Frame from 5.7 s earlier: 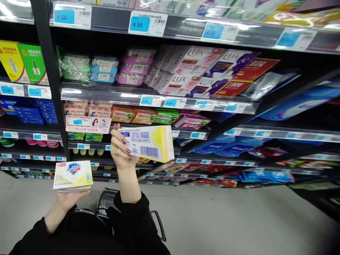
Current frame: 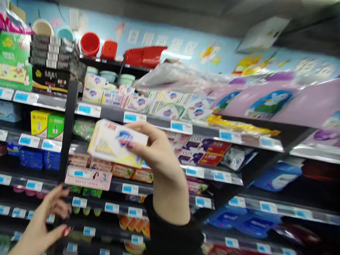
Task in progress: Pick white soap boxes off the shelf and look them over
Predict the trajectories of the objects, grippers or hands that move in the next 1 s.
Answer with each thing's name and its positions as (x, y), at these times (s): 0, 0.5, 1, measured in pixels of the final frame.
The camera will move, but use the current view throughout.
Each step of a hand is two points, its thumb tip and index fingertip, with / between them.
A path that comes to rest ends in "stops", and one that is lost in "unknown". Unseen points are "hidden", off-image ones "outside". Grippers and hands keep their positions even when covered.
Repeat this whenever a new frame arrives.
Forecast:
white and yellow Safeguard soap box: (118, 143) (95, 226) (101, 241)
left hand: (68, 220)/(61, 179) (85, 252)/(82, 200) outside/(99, 220)
right hand: (121, 139)/(121, 128) outside/(104, 204) outside/(98, 201)

